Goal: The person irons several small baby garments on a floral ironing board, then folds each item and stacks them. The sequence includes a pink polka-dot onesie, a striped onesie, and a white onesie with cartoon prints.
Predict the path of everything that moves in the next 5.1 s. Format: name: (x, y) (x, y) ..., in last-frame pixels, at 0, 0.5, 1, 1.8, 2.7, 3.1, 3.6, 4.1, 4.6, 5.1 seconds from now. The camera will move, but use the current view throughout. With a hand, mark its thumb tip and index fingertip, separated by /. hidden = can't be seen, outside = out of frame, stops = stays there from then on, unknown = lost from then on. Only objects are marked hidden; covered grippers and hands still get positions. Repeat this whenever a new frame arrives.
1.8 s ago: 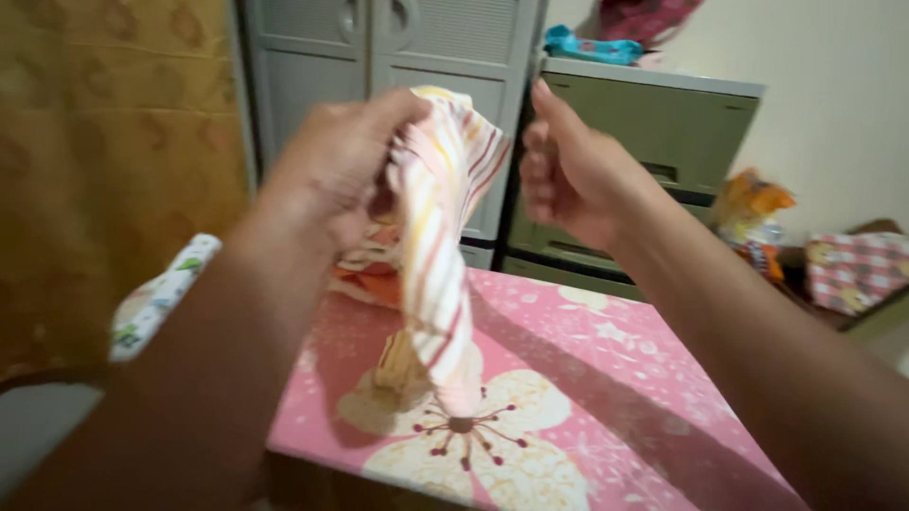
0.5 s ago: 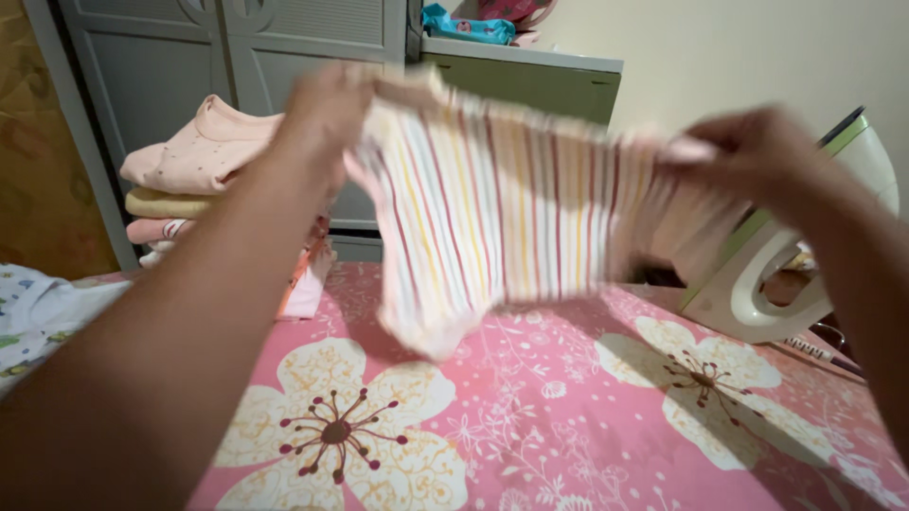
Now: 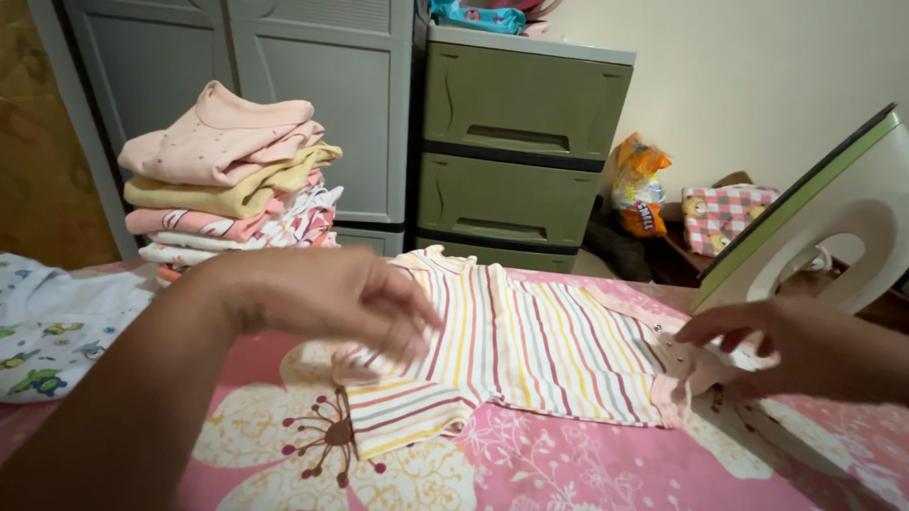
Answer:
striped baby onesie: (525, 338) (526, 344) (532, 341) (513, 381) (461, 404) (495, 410) (512, 404) (504, 367) (510, 371) (503, 355)
cream and green iron: (817, 234) (817, 234) (821, 238) (568, 318) (564, 352) (521, 341) (504, 333) (599, 323) (588, 320) (572, 302)
left hand: (426, 353)/(436, 333) (412, 337)/(396, 311) (397, 341)/(359, 345) (397, 337)/(378, 326) (359, 343)/(351, 331) (346, 351)/(343, 334) (346, 350)/(344, 343) (350, 352)/(348, 349) (430, 267)/(391, 282) (407, 253)/(387, 249)
right hand: (714, 394)/(674, 336) (778, 392)/(763, 376) (848, 273)/(835, 273) (513, 292)/(539, 264) (497, 343)/(514, 284) (471, 335)/(483, 293) (446, 328)/(470, 286) (532, 294)/(562, 246) (533, 301)/(559, 270) (522, 277)/(549, 242)

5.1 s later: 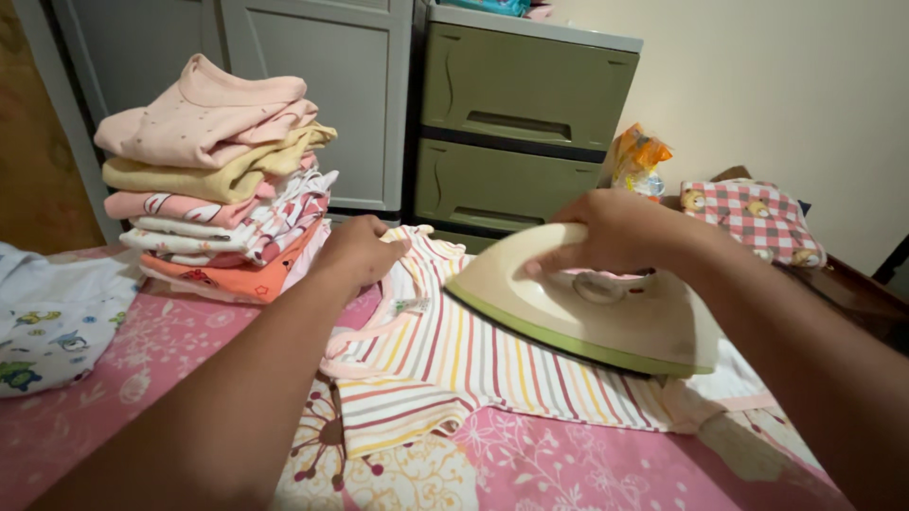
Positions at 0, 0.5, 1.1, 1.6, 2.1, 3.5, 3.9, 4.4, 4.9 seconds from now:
cream and green iron: (587, 305) (560, 292) (564, 296) (567, 296) (565, 294) (568, 297) (570, 298) (564, 296) (562, 295)
left hand: (407, 248)/(386, 243) (391, 246)/(377, 228) (408, 267)/(416, 253) (404, 262)/(406, 249) (417, 260)/(399, 267) (412, 259)/(406, 259) (399, 256)/(392, 250) (410, 263)/(414, 256) (415, 266)/(422, 259)
right hand: (531, 276)/(558, 240) (505, 257)/(537, 217) (505, 269)/(533, 222) (511, 267)/(541, 233) (510, 271)/(534, 241) (505, 263)/(529, 226) (510, 275)/(536, 239) (501, 266)/(534, 214) (500, 265)/(532, 219)

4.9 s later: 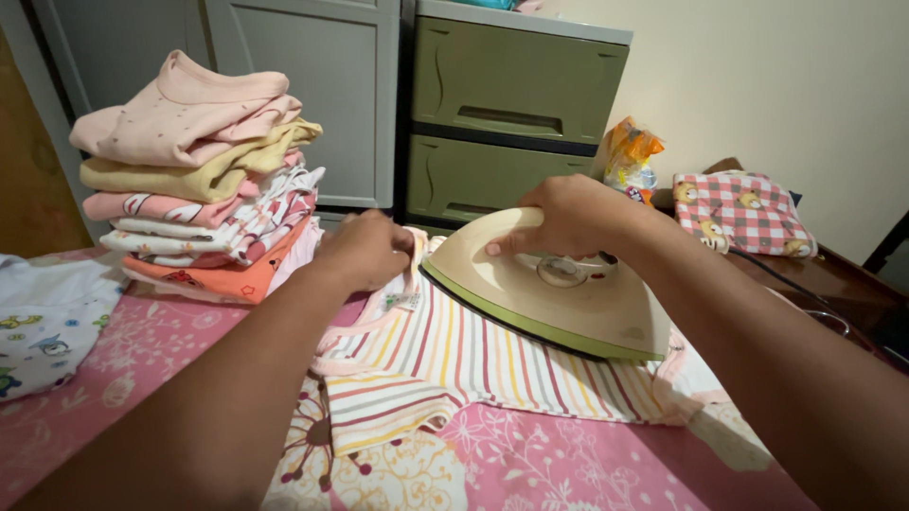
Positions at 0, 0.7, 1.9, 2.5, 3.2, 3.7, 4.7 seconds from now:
cream and green iron: (551, 288) (549, 287) (516, 278) (527, 283) (542, 290) (573, 299) (643, 304)
left hand: (402, 261)/(410, 254) (411, 262)/(387, 256) (381, 239)/(376, 241) (376, 220)/(362, 243) (368, 237)/(368, 239) (368, 234)/(363, 240) (386, 260)/(377, 239)
right hand: (488, 259)/(520, 212) (490, 258)/(520, 219) (455, 255)/(485, 220) (469, 254)/(503, 224) (487, 258)/(519, 237) (514, 276)/(540, 236) (595, 283)/(615, 247)

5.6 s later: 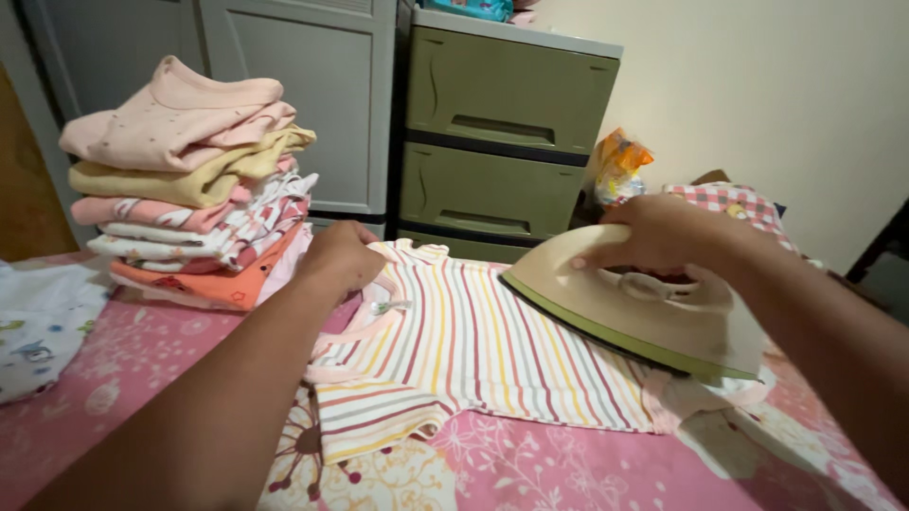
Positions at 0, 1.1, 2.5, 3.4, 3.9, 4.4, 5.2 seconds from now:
striped baby onesie: (490, 338) (484, 340) (502, 325) (499, 313) (501, 171) (492, 330) (494, 329)
cream and green iron: (639, 305) (500, 272) (805, 230) stops
left hand: (384, 261)/(371, 250) (353, 253)/(349, 234) (397, 245)/(359, 269) (389, 227)/(390, 231) (401, 67)/(397, 68) (365, 344)/(379, 324) (388, 344)/(366, 347)
right hand: (578, 271)/(608, 240) (448, 243)/(501, 232) (836, 203)/(803, 213) (606, 320)/(615, 308) (642, 155)/(656, 146) (651, 344)/(618, 313) (810, 338)/(797, 328)

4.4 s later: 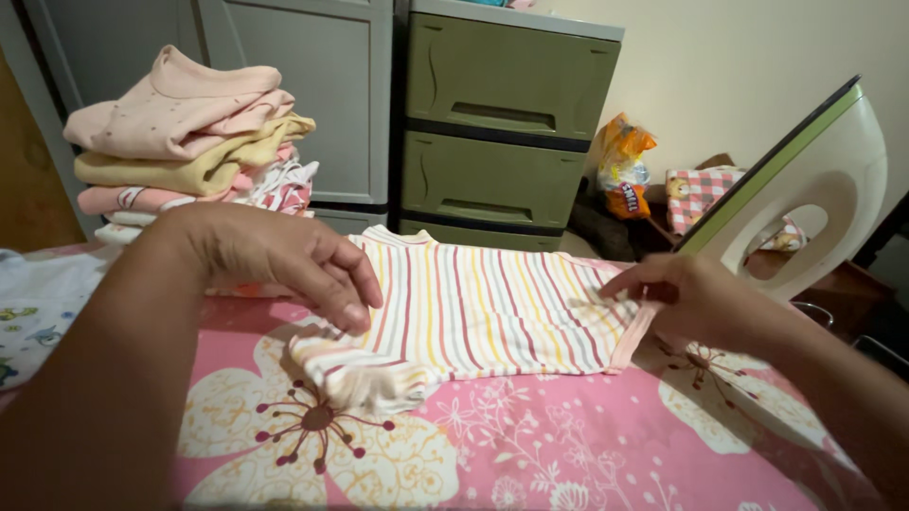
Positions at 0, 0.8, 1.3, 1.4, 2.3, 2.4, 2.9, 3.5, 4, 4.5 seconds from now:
striped baby onesie: (483, 309) (485, 308) (485, 308) (485, 308) (414, 315) (398, 313) (391, 314) (361, 300) (355, 297) (371, 314)
cream and green iron: (795, 206) (795, 206) (768, 200) (751, 189) (552, 315) (534, 316) (539, 327) (482, 317) (468, 311) (510, 308)
left hand: (356, 325)/(371, 307) (379, 325)/(359, 329) (370, 329)/(303, 330) (367, 343)/(299, 332) (316, 345)/(298, 354) (310, 339)/(293, 355) (286, 328)/(268, 361) (270, 316)/(264, 339) (269, 348)/(270, 328) (269, 345)/(273, 326)
right hand: (641, 320)/(608, 291) (800, 311)/(787, 302) (799, 206)/(774, 212) (778, 179)/(758, 185) (513, 309)/(527, 264) (495, 311)/(511, 266) (494, 317)/(522, 273) (448, 314)/(469, 274) (438, 309)/(453, 269) (476, 301)/(494, 263)

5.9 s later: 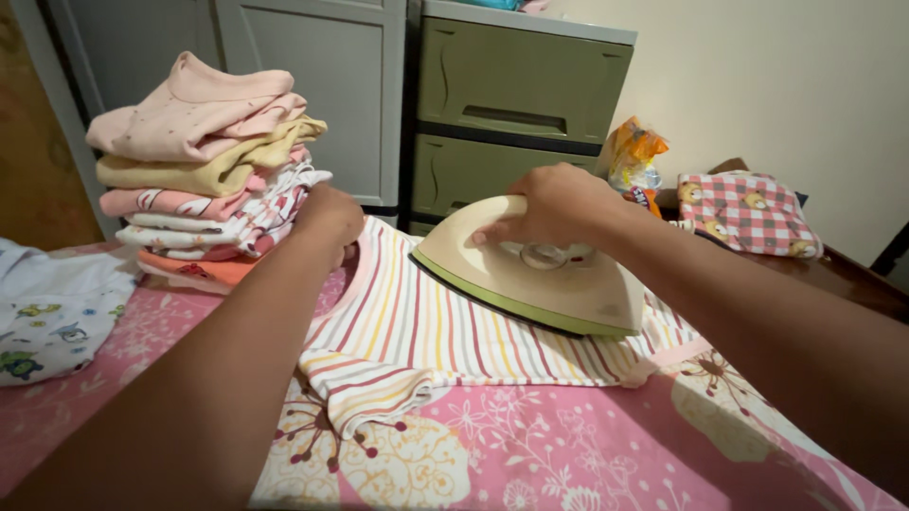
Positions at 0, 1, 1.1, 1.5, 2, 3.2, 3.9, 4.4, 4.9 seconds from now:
cream and green iron: (534, 273) (489, 257) (510, 260) (535, 271) stops
stack of folded baby clothes: (209, 165) (209, 165) (209, 165) (207, 179) (209, 174) (192, 169) (153, 127) (200, 285) (215, 321)
left hand: (356, 221)/(360, 221) (350, 248)/(344, 246) (356, 250)/(348, 249) (231, 120)/(184, 144) (248, 227)/(176, 116) (204, 243)/(116, 89) (160, 195)/(104, 14) (263, 362)/(267, 232) (258, 217)/(234, 167)
right hand: (478, 247)/(512, 202) (432, 235)/(470, 193) (454, 238)/(492, 198) (479, 246)/(512, 202) stops

